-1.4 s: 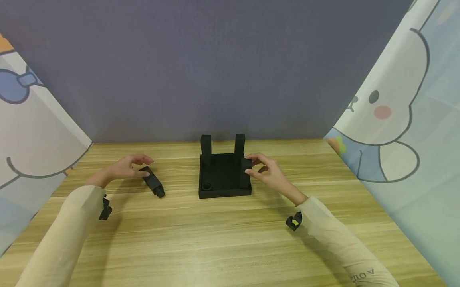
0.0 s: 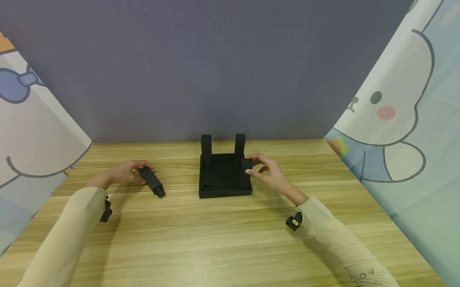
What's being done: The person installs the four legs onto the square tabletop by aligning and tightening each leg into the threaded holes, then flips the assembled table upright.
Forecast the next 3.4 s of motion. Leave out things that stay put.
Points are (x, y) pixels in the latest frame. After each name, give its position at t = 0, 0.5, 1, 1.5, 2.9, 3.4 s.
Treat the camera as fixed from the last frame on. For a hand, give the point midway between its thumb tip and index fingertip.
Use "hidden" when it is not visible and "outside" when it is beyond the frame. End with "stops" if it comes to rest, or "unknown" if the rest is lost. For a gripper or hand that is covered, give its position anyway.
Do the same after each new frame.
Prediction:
black square table leg: (152, 181) (152, 182) (152, 180) (153, 180) (163, 175) (166, 172)
left hand: (143, 178) (144, 179) (142, 179) (141, 180) (152, 166) (158, 163)

